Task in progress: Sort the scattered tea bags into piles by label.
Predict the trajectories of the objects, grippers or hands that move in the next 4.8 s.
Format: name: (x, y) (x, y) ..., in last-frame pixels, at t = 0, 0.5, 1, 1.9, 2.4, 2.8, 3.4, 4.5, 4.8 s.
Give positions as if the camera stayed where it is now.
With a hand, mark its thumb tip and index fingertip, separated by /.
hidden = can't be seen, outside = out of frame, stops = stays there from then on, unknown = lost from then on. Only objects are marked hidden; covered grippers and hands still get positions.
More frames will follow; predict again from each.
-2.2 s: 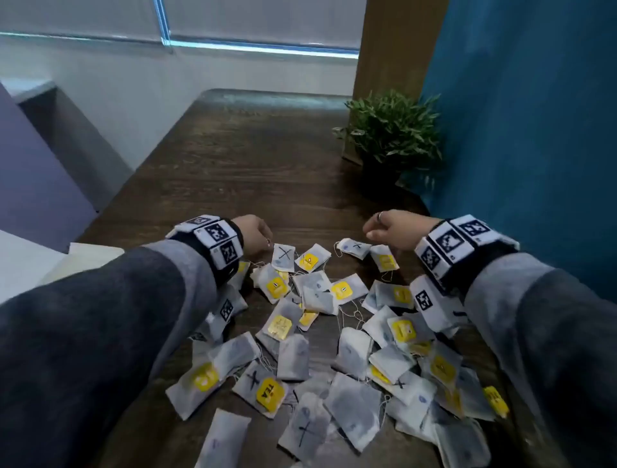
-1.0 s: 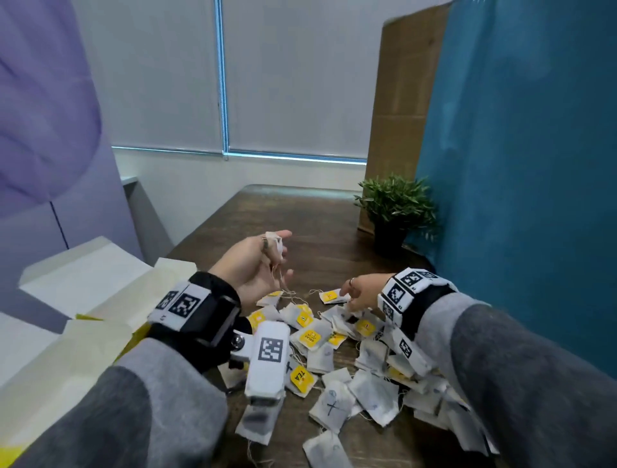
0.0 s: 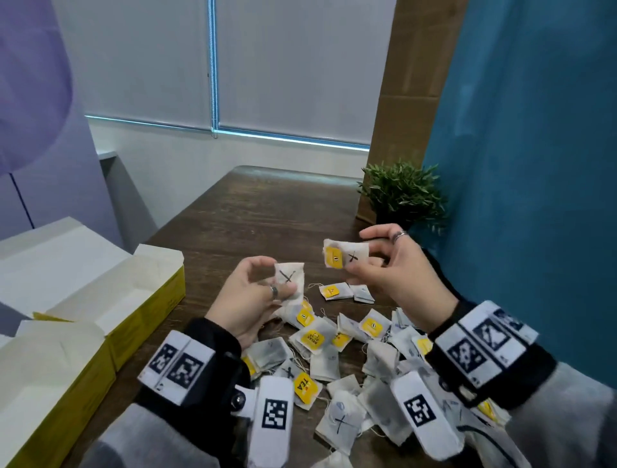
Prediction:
bunch of X-marked tea bags: (289, 280) (305, 267) (253, 259) (259, 274) (261, 272) (269, 270) (277, 271) (226, 266) (245, 262)
white tea bag with yellow tag: (335, 290) (335, 290) (335, 290) (309, 295) (334, 258) (334, 251) (342, 231) hidden hidden
X-marked tea bag with yellow tag: (345, 255) (310, 268) (254, 259) (259, 274) (261, 272) (269, 270) (277, 273) hidden hidden
white tea bag with yellow tag: (337, 284) (337, 284) (337, 284) hidden hidden hidden hidden (271, 270) (297, 253)
left hand: (295, 290)/(284, 263) (302, 265)/(314, 257) (255, 276)/(252, 238) (256, 287)/(259, 251) (257, 287)/(264, 252) (270, 290)/(272, 245) (281, 293)/(285, 243) (222, 273)/(234, 244) (241, 269)/(253, 238)
right hand: (347, 264)/(359, 239) (321, 279)/(317, 280) (331, 282)/(329, 265) (307, 305)/(310, 292) (338, 261)/(325, 257) (337, 271)/(328, 249) (356, 246)/(353, 242) (275, 276)/(273, 262) (302, 244)/(304, 246)

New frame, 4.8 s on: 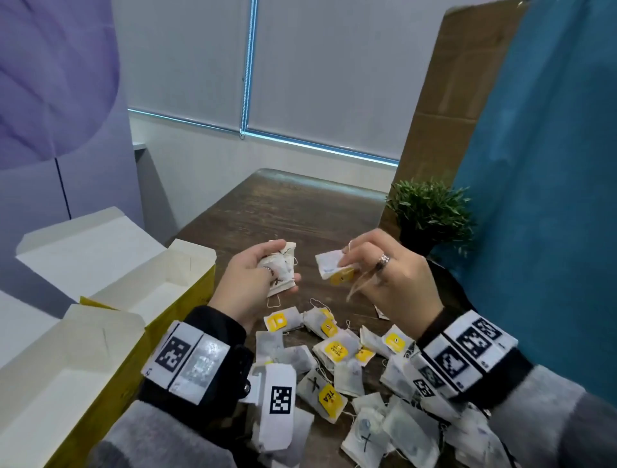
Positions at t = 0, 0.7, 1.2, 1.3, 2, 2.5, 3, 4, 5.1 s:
bunch of X-marked tea bags: (280, 268) (343, 278) (319, 283) (321, 287) (348, 298) (328, 289) (323, 286) (322, 287) (321, 278)
white tea bag with yellow tag: (335, 265) (361, 295) (329, 287) (329, 291) hidden hidden hidden hidden hidden
bunch of white tea bags: hidden hidden hidden hidden hidden (377, 332) (416, 349) (419, 310) (424, 261)
left hand: (274, 274)/(288, 245) (348, 308)/(355, 248) (314, 300)/(320, 256) (314, 302)/(319, 259) (349, 286)/(354, 273) (336, 296)/(338, 269) (332, 291)/(333, 266) (328, 294)/(330, 270) (324, 285)/(334, 260)
right hand: (342, 257)/(343, 259) (373, 302)/(354, 287) (398, 297)/(401, 289) (382, 302)/(387, 288) (335, 270)/(347, 271) (366, 348)/(370, 330) (401, 379)/(379, 353) (408, 313)/(422, 308) (414, 254)/(423, 252)

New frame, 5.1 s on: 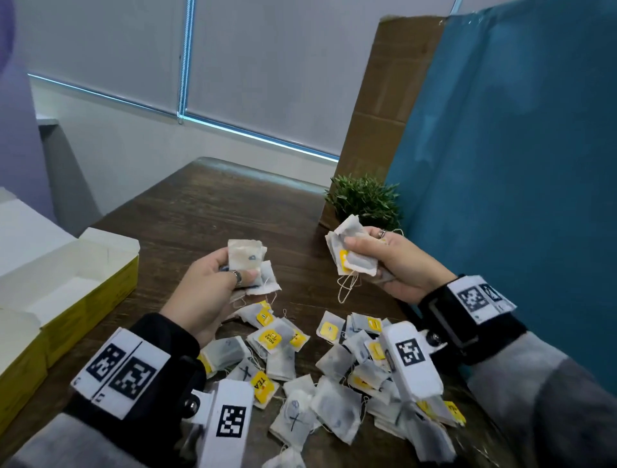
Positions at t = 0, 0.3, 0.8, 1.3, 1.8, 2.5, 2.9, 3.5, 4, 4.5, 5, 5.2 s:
bunch of X-marked tea bags: (251, 265) (253, 269) (249, 251) (238, 241) (222, 249) (199, 261) stops
bunch of white tea bags: (351, 248) (346, 276) (360, 261) (346, 282) (348, 287) stops
white tea bag with yellow tag: hidden hidden hidden hidden hidden hidden hidden hidden hidden (242, 319) (225, 294) (234, 313)
tea bag with X and blue mark: hidden hidden hidden hidden hidden hidden hidden (366, 339) (390, 327) (367, 335) (363, 291) (350, 288)
left hand: (257, 273)/(267, 248) (260, 276)/(269, 255) (246, 270)/(264, 247) (224, 253)/(241, 240) (207, 256)/(224, 239) (246, 311)/(245, 285) (249, 357)/(269, 340) (267, 355)/(278, 343) (245, 362)/(262, 343) (256, 295)/(271, 275) (231, 241)/(257, 259) (257, 308)/(265, 268)
right hand: (342, 242)/(351, 240) (341, 268)/(334, 265) (353, 250)/(351, 253) (376, 273)/(367, 264) (351, 274)/(356, 272) (321, 317)/(315, 304) (326, 360)/(311, 353) (382, 350)/(384, 349) (385, 328)/(392, 321) (361, 336)/(370, 326) (364, 291)/(380, 282) (354, 285)/(370, 275)

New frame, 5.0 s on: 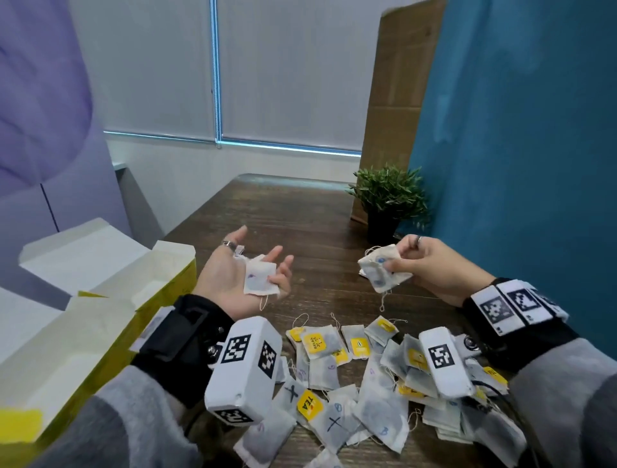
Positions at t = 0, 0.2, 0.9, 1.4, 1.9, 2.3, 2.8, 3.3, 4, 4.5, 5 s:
white tea bag with yellow tag: (260, 277) (269, 292) (266, 319) (267, 309) (239, 291) (237, 289) (231, 287) (242, 285) (257, 283) (277, 313) (300, 303)
tea bag with X and blue mark: (383, 267) (367, 264) (340, 270) (303, 279) hidden hidden hidden hidden hidden hidden hidden
tangled bunch of tea bags: (321, 347) (321, 347) (321, 347) (321, 347) (321, 347) (322, 355) (324, 359) (346, 277) (369, 260) (325, 299) (336, 284)
left hand: (260, 234)/(283, 247) (286, 284)/(292, 255) (295, 277)/(290, 283) (278, 254)/(303, 273) (251, 261)/(256, 262) (249, 262)/(255, 264) (241, 248)/(254, 254) (278, 348)/(293, 329) (273, 270)/(286, 267) (296, 273)/(313, 267) (308, 303)/(343, 276)
right hand: (383, 267)/(395, 257) (369, 261)/(382, 249) (334, 260)/(334, 254) (296, 275)/(300, 267) (287, 300)/(307, 307) (325, 374)/(295, 350) (326, 374)/(320, 352) (328, 282)/(330, 267) (360, 252)/(365, 251) (287, 280)/(294, 270) (308, 248)/(317, 247)

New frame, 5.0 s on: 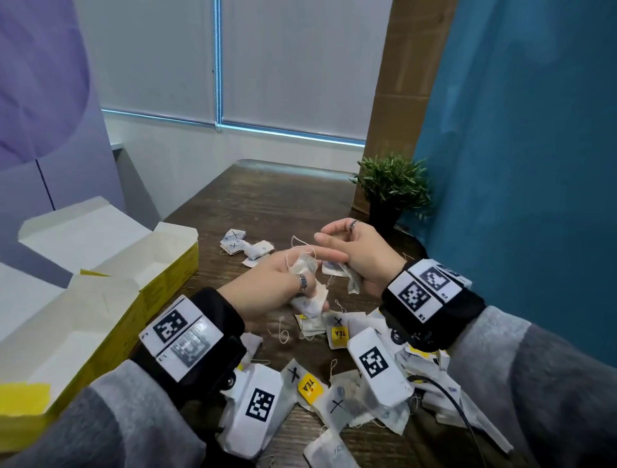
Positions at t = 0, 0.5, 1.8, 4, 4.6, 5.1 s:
white tea bag with yellow tag: (308, 288) (284, 257) (265, 249) hidden hidden hidden
tangled bunch of tea bags: (339, 271) (306, 215) (373, 260) hidden hidden hidden
small tea bag with yellow tag: hidden hidden (296, 278) (287, 283) (367, 260) hidden
left hand: (316, 288)/(352, 262) (294, 254)/(312, 222) (265, 247)/(283, 237) (248, 257)/(243, 242) (263, 294)/(262, 287) (248, 330)/(256, 320)
right hand: (315, 234)/(324, 233) (354, 207)/(331, 233) (375, 245)/(384, 244) (286, 284)/(287, 275) (356, 274)/(355, 261) (327, 336)/(326, 319)

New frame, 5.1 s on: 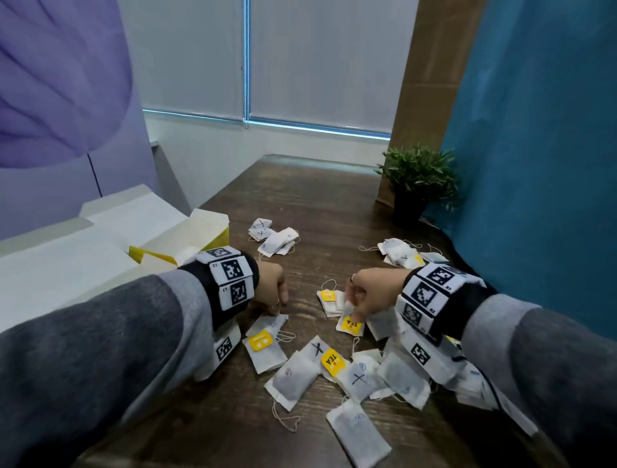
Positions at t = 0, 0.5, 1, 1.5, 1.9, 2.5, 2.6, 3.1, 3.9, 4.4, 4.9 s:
X-marked tea bag with TEA tag: (351, 319) (357, 234) (361, 217) (335, 236) (325, 265) (309, 252) (312, 252) (289, 234) (268, 213) (286, 231) (278, 217)
tea bag with purple mark: (269, 323) (296, 239) (302, 251) (290, 238) (273, 250) (290, 218) (302, 218) (355, 239) hidden hidden hidden
white tea bag with yellow tag: (264, 349) (264, 349) (264, 349) (264, 349) (264, 349) (264, 349) (264, 349) (264, 349) (276, 344) (307, 221) (299, 231)
left hand: (275, 308)/(282, 301) (284, 230)/(304, 228) (297, 237)/(314, 235) (287, 244)/(298, 222) (261, 250)/(284, 243) (306, 259)/(313, 222) (309, 260)/(318, 220) (281, 245)/(295, 220) (261, 225)/(276, 201) (294, 225)/(296, 215) (300, 235)/(288, 198)
right hand: (349, 318)/(349, 302) (376, 236)/(370, 236) (374, 222)/(366, 220) (334, 236)/(339, 211) (323, 253)/(322, 252) (314, 212)/(307, 228) (319, 212)/(310, 224) (354, 238)/(346, 230) (274, 355)/(271, 334) (314, 234)/(320, 238) (323, 233)/(334, 210)

